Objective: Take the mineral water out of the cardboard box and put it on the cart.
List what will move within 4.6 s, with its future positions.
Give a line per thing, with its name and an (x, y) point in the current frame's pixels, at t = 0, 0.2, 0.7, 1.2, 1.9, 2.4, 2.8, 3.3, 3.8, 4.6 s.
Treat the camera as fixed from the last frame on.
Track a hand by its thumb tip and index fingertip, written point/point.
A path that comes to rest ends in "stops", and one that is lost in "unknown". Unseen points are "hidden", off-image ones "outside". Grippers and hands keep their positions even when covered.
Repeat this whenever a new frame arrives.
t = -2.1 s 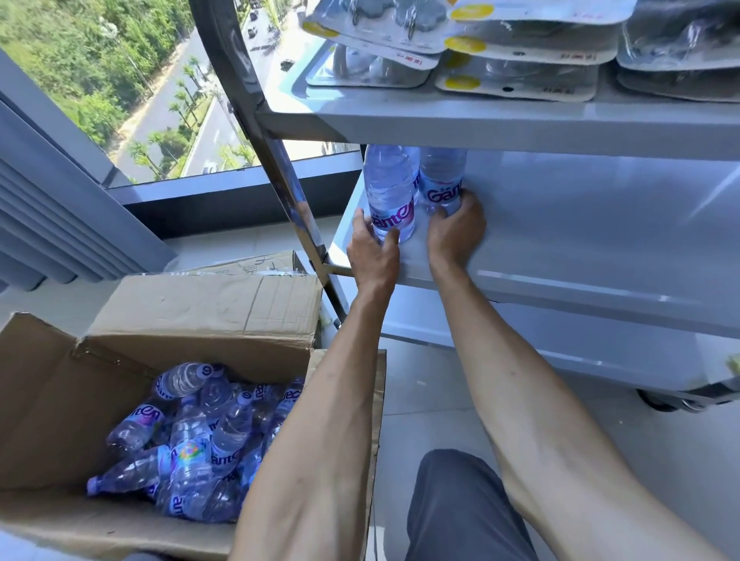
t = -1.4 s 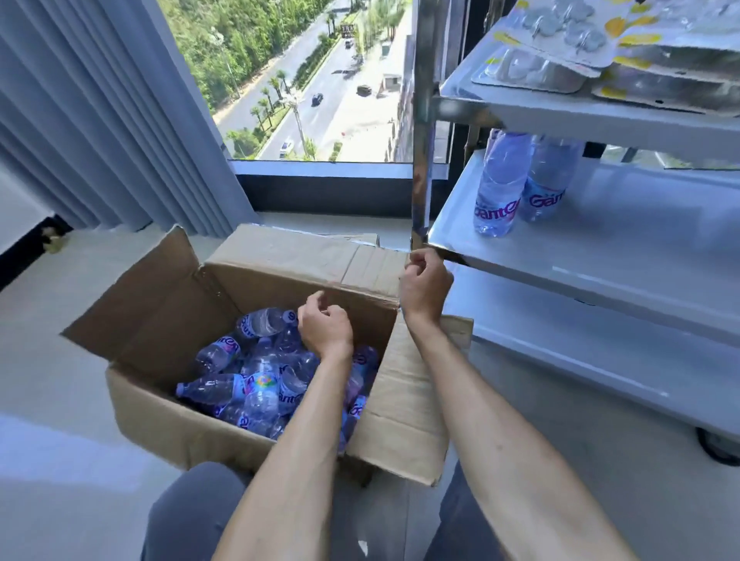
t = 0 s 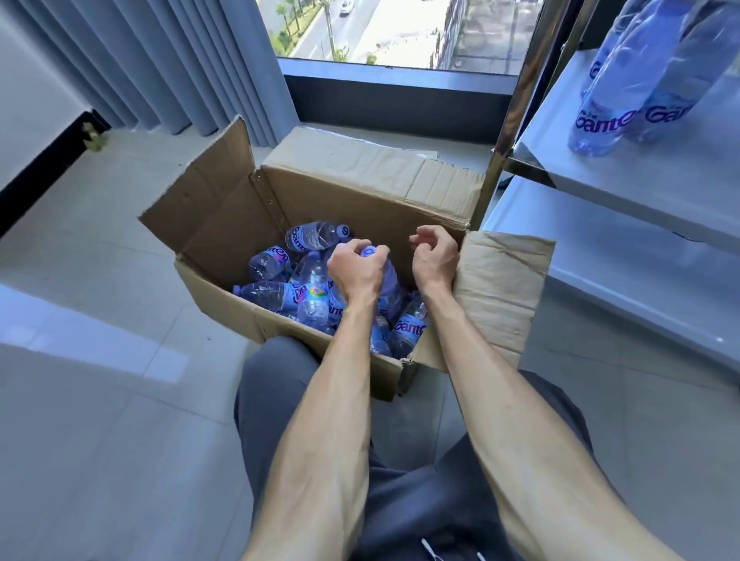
clear Ganten water bottle: (383, 283) (394, 270) (518, 326) (642, 380) (623, 337) (684, 216) (691, 113) (681, 101) stops
left hand: (382, 247)/(374, 244) (394, 235)/(389, 227) (540, 214)/(532, 228) (569, 371)/(615, 411) (587, 405)/(570, 367) (591, 224)/(562, 199) (634, 119)/(584, 93) (622, 122)/(593, 101) (481, 190)/(495, 178) (333, 300)/(302, 296)
right hand: (426, 253)/(415, 235) (426, 257)/(413, 234) (521, 324)/(533, 270) outside/(681, 324) (656, 344)/(637, 320) (647, 234)/(700, 210) (655, 130)/(714, 93) (656, 112)/(712, 98) (604, 185)/(606, 172) (394, 284)/(399, 278)

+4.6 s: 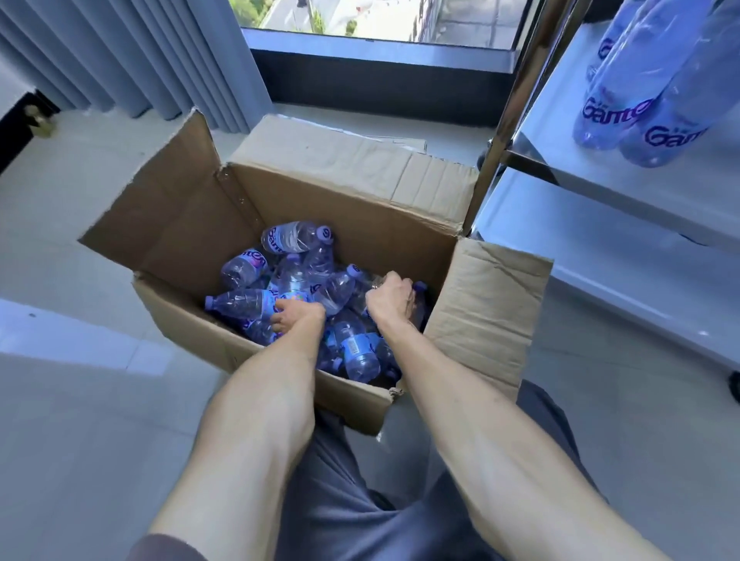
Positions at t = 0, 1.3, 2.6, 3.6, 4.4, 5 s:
clear Ganten water bottle: (294, 291) (443, 305) (604, 389) outside outside outside
left hand: (316, 310)/(282, 307) (445, 397)/(435, 341) (554, 419)/(606, 424) (659, 139)/(593, 105) (646, 112)/(601, 100) (555, 156)/(559, 137)
right hand: (381, 294)/(386, 286) (504, 281)/(498, 260) (689, 416)/(673, 362) outside outside (719, 195)/outside

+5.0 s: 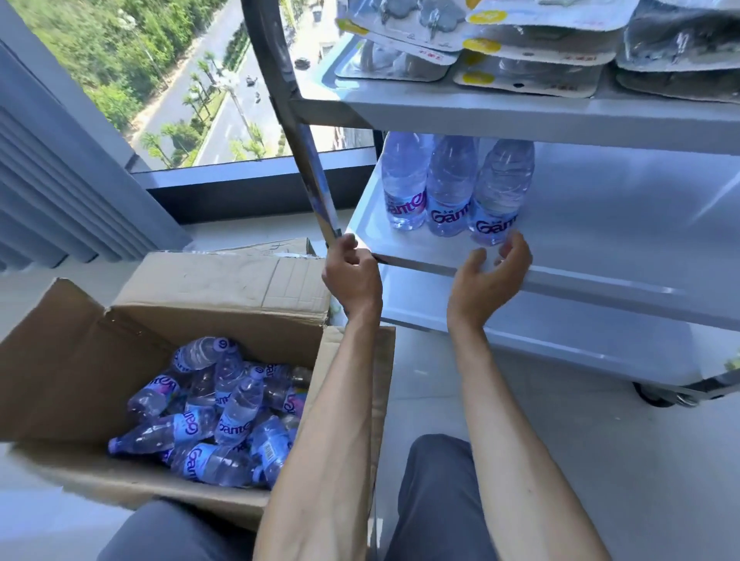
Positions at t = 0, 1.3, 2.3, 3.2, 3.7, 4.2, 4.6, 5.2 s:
clear Ganten water bottle: (239, 408) (239, 394) (213, 385) (228, 431) (272, 484) (322, 546) (320, 536) (346, 537)
clear Ganten water bottle: hidden hidden (262, 416) (372, 434) (402, 500) outside outside (441, 560)
left hand: (357, 253)/(357, 237) (251, 407)/(224, 396) (230, 391)/(209, 390) (217, 453)/(218, 421) unknown
right hand: (481, 258)/(504, 240) (271, 423)/(279, 417) (251, 417)/(276, 402) (374, 477)/(385, 424) unknown

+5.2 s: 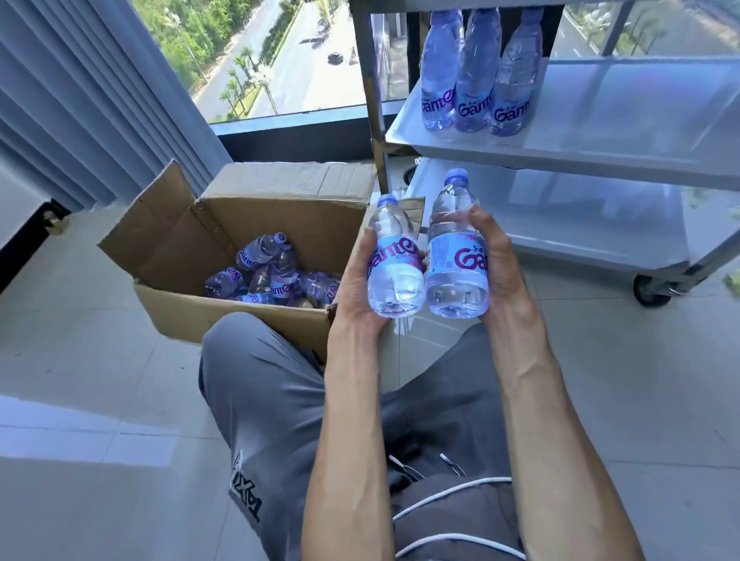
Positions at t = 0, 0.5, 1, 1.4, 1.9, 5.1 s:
clear Ganten water bottle: (394, 257) (482, 160) (567, 88) (569, 86) (561, 89) hidden
clear Ganten water bottle: (457, 246) (586, 152) (632, 83) (626, 77) (613, 85) hidden
left hand: (386, 231)/(418, 240) (495, 159)/(468, 161) (577, 99)/(553, 83) (582, 105)/(560, 91) (553, 113)/(493, 102) (274, 229)/(265, 258)
right hand: (457, 207)/(440, 218) (563, 146)/(594, 136) (605, 95)/(655, 62) (591, 107)/(637, 73) (580, 125)/(618, 96) (291, 238)/(310, 221)

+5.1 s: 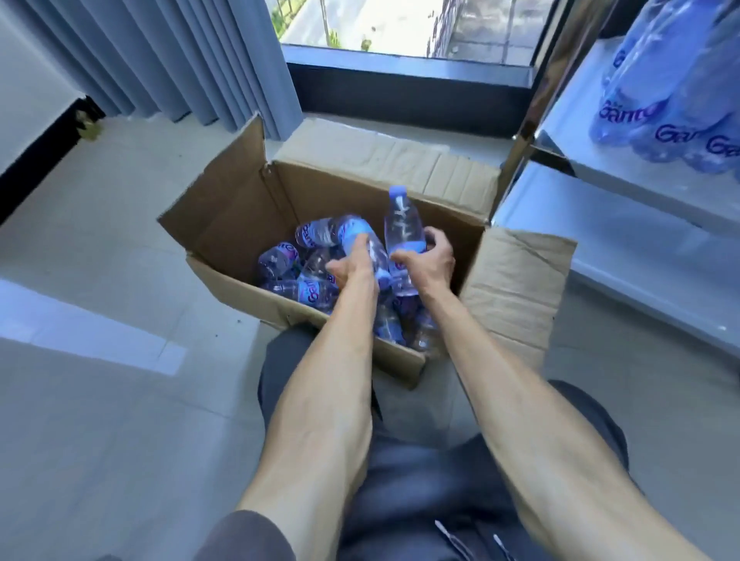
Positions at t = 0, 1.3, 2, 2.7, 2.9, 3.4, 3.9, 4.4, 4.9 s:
clear Ganten water bottle: (363, 248) (594, 383) (555, 403) (545, 401) (545, 402) (569, 364) outside outside outside
clear Ganten water bottle: (404, 241) outside (653, 389) (638, 394) (642, 405) (656, 388) outside outside outside
left hand: (367, 235)/(344, 261) (589, 377)/(596, 373) (552, 373)/(578, 381) (555, 381)/(569, 376) (564, 403)/(565, 385) (597, 376)/(563, 342) outside outside outside
right hand: (391, 256)/(414, 236) outside/(710, 359) (703, 406)/(634, 371) (685, 406)/(616, 373) (682, 410)/(632, 385) (685, 392)/(645, 370) outside outside outside

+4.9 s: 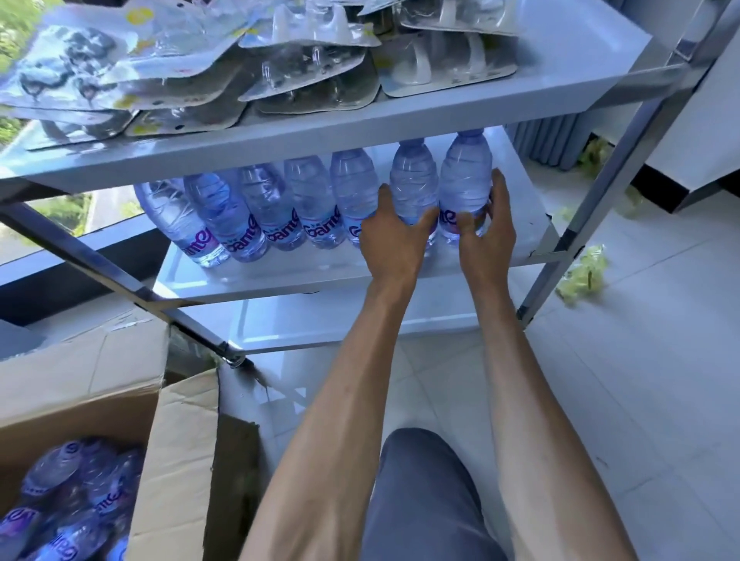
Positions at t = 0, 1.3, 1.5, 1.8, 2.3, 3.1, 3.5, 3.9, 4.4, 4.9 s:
clear Ganten water bottle: (272, 206) (272, 206) (272, 206) (271, 202) (279, 191) hidden hidden hidden hidden hidden
clear Ganten water bottle: (314, 201) (314, 201) (314, 201) (316, 197) (318, 196) (276, 206) (269, 210) stops
clear Ganten water bottle: (355, 194) (355, 194) (355, 194) (355, 194) (355, 194) (355, 194) (363, 189) (357, 188) (331, 189) (326, 200)
left hand: (432, 201)/(408, 201) (356, 220)/(344, 232) (304, 230)/(265, 238) (288, 222)/(270, 232) (281, 212)/(278, 216) (222, 244)/(174, 248) (227, 247)/(175, 250) (230, 253)/(176, 251) stops
right hand: (459, 209)/(494, 174) (451, 236)/(471, 218) (339, 247)/(351, 234) (317, 234)/(332, 238) (319, 225)/(332, 235) (268, 243)/(294, 219) (339, 221)/(370, 202) (330, 207)/(372, 189) (330, 205)/(359, 190) (300, 209)/(349, 192)

